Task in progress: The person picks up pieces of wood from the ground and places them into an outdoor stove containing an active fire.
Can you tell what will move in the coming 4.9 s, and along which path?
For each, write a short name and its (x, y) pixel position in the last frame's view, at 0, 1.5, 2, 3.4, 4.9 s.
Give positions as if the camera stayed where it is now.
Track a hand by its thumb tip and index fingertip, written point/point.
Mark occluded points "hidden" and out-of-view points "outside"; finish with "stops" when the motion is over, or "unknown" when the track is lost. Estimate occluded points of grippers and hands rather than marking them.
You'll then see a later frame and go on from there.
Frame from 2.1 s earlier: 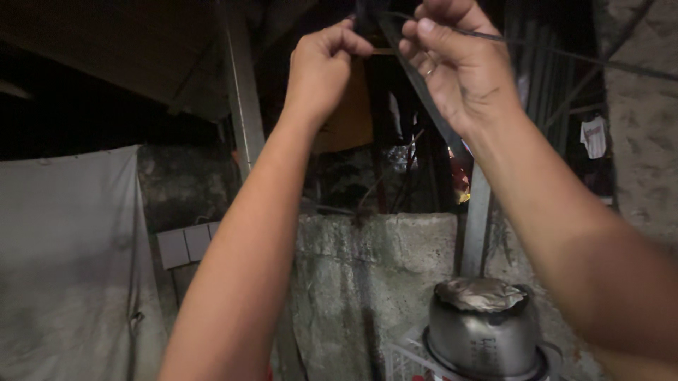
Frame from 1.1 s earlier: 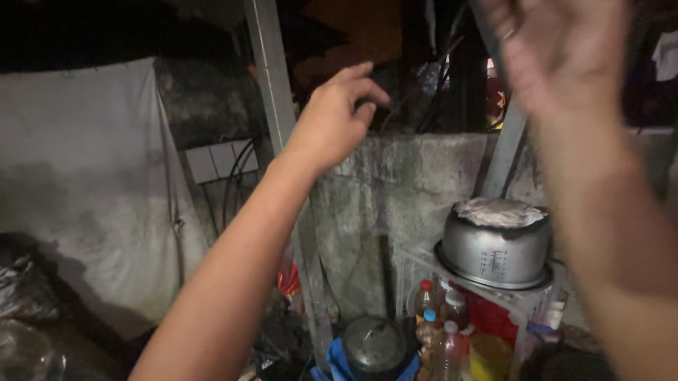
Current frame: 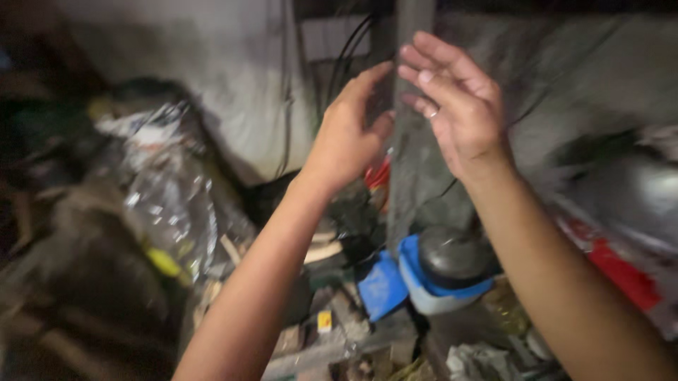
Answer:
left hand: (389, 120)/(385, 63) (239, 309)/(239, 300) (237, 311)/(237, 300) (230, 320)/(230, 306) (230, 354)/(226, 343)
right hand: (428, 76)/(424, 37) (316, 264)/(307, 249) (311, 266)/(302, 253) (313, 266)/(301, 256) (311, 244)/(307, 226)

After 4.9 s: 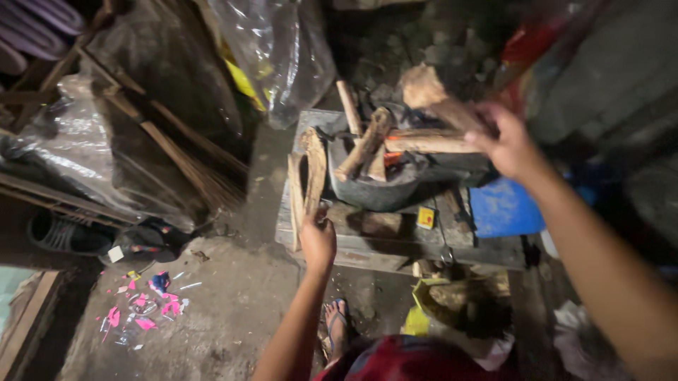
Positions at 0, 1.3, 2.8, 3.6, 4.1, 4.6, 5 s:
long rough split log: (447, 104) (484, 283) (517, 193) (508, 202) stops
blue plastic dustpan: (506, 207) (506, 207) (605, 230) (556, 226) (536, 205) (533, 179) (534, 176)
left hand: (327, 220)/(323, 207) (480, 325)/(472, 305) (518, 240)/(497, 218) (492, 265)/(489, 250) (471, 285)/(464, 269) (441, 288)/(438, 275) (425, 291)/(420, 277)
right hand: (468, 135)/(472, 107) (492, 242)/(483, 247) (591, 280)/(591, 286) (543, 259)/(547, 261) (526, 235)/(523, 236) (530, 197)/(521, 204) (519, 209)/(523, 217)

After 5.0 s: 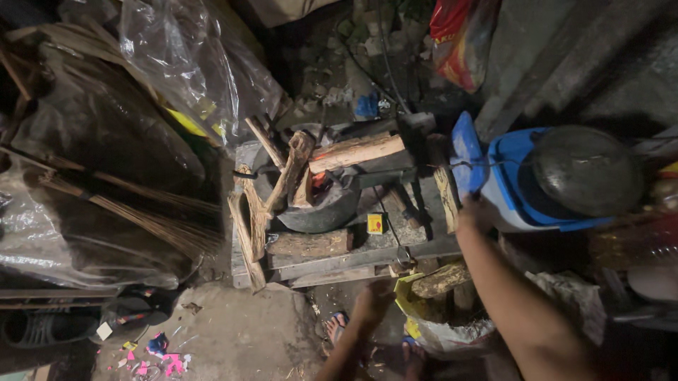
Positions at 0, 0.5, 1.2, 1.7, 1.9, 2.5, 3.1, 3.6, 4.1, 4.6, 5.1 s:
curved fibrous wood piece: (255, 215) (255, 215) (251, 205) (242, 195) (226, 190) (332, 270) (463, 271) (457, 230) (441, 203) (438, 201) (434, 197)
left hand: (393, 296)/(387, 283) (348, 273)/(351, 268) (260, 239)/(254, 240) (261, 225)/(255, 227) (261, 223)/(261, 226) (360, 328)/(356, 306) (466, 340)/(450, 315) (411, 334)/(408, 314) (347, 313)/(346, 307) (264, 269)/(242, 265) (266, 274)/(257, 271)
right hand: (465, 190)/(473, 196) (446, 218)/(461, 219) (440, 238)/(449, 209) (426, 237)/(433, 208) (419, 240)/(423, 211) (389, 299)/(388, 279) (453, 308)/(452, 301) (453, 249)/(448, 249) (439, 210)/(442, 206) (442, 211)/(450, 204) (441, 217)/(437, 206)

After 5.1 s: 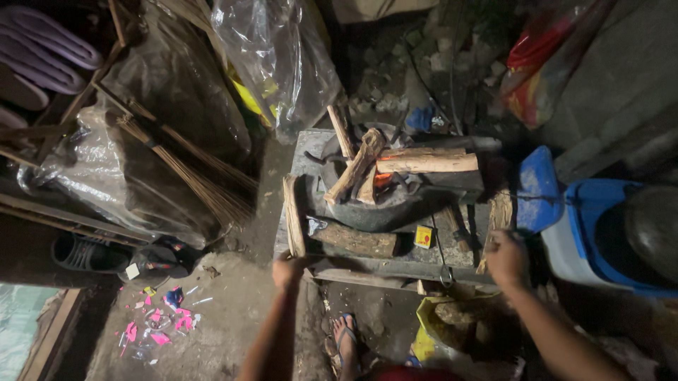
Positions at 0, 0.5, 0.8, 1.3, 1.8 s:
curved fibrous wood piece: (498, 224) (523, 241) stops
slim pale wood stick: (292, 217) (342, 248) (432, 285) (493, 282) (489, 216)
left hand: (303, 258)/(295, 253) (356, 311)/(349, 297) (429, 356)/(424, 331) (472, 357)/(465, 323) (416, 321)/(410, 301)
right hand: (493, 247)/(491, 234) (440, 280)/(438, 272) (436, 331)/(430, 319) (481, 315)/(501, 298) (481, 246)/(498, 238)

